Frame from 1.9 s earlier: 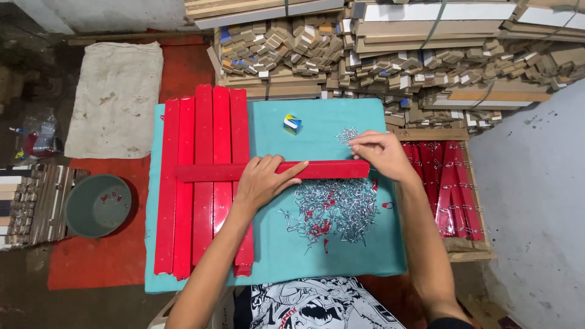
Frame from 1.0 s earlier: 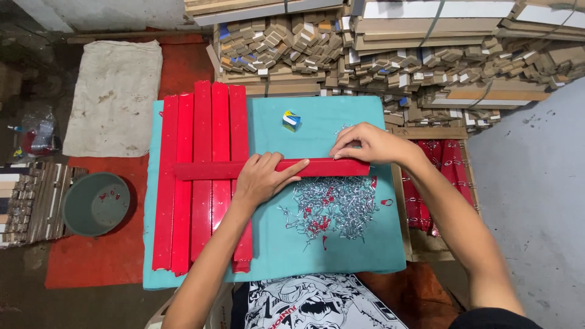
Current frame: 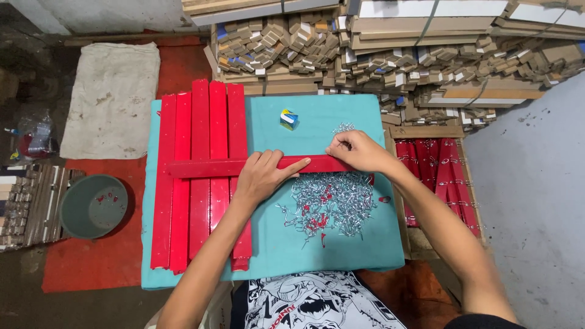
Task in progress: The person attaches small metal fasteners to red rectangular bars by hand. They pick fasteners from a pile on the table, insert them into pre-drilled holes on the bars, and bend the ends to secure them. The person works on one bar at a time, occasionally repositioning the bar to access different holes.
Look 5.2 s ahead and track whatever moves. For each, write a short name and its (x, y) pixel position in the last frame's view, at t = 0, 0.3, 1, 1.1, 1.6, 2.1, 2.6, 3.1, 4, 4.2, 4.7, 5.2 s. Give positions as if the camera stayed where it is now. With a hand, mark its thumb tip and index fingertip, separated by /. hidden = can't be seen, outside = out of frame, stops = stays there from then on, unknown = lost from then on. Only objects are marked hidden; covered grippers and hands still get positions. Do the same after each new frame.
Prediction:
right hand: (330, 152)/(334, 158) (332, 138)/(322, 141) (326, 148)/(324, 151) (327, 147)/(328, 151) (330, 139)/(328, 145) (334, 146)/(321, 145) (333, 148)/(321, 150) (327, 151)/(328, 155) (332, 139)/(324, 137) (336, 144)/(325, 145) (329, 146)/(322, 149) (329, 148)/(328, 152)

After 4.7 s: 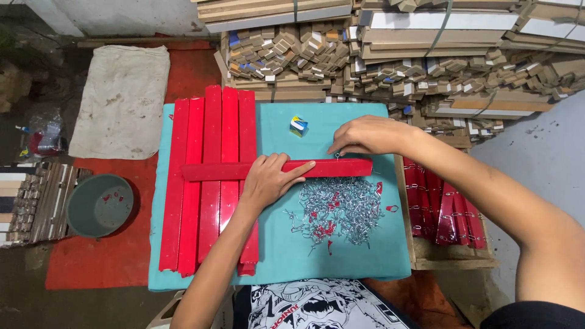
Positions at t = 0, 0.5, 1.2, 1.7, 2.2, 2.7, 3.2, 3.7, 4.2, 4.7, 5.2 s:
right hand: (340, 154)/(332, 156) (339, 156)/(338, 160) (338, 156)/(341, 160) (346, 151)/(341, 151) (345, 148)/(340, 154) (345, 160)/(345, 165) (344, 156)/(339, 156) (335, 156)/(342, 161) (331, 152)/(339, 160) (337, 155)/(343, 165) (335, 155)/(342, 164)

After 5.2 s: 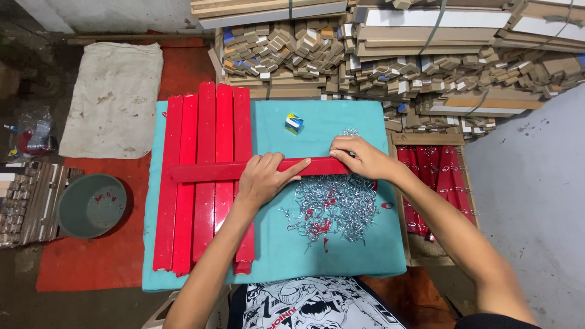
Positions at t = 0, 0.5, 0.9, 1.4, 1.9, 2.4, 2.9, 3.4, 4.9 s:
right hand: (332, 152)/(339, 161) (336, 154)/(342, 165) (337, 152)/(342, 164) (342, 147)/(339, 146) (344, 152)/(339, 155) (346, 158)/(336, 165) (342, 162)/(336, 160) (342, 152)/(334, 157) (343, 155)/(340, 159)

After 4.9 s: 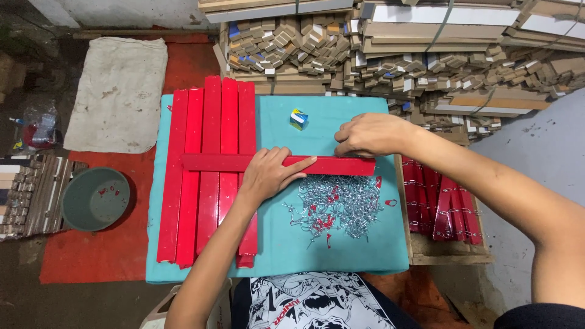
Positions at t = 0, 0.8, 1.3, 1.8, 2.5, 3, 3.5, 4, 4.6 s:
right hand: (347, 151)/(344, 155) (347, 145)/(343, 146) (336, 153)/(354, 154) (343, 152)/(343, 155) (341, 147)/(340, 152) (350, 145)/(343, 152) (336, 153)/(357, 156) (342, 150)/(335, 152) (348, 150)/(341, 150)

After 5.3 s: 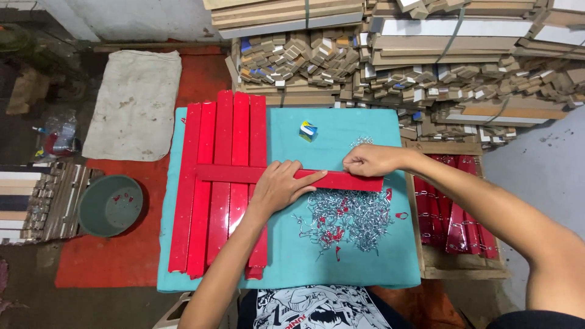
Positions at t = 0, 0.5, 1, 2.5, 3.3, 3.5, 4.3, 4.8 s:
right hand: (351, 173)/(365, 170) (347, 168)/(340, 173) (345, 167)/(354, 172) (348, 164)/(339, 172) (349, 164)/(345, 171) (350, 167)/(347, 166) (350, 169)/(365, 172) (346, 167)/(361, 167)

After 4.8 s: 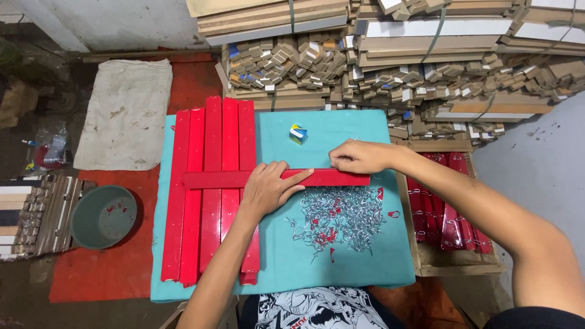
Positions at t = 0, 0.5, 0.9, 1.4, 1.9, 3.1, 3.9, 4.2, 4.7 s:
right hand: (335, 166)/(349, 166) (339, 156)/(333, 164) (337, 166)/(327, 166) (332, 164)/(335, 169) (337, 151)/(342, 159) (368, 171)/(367, 166) (348, 193)/(347, 183) (351, 193)/(355, 186) (359, 185)/(363, 181)

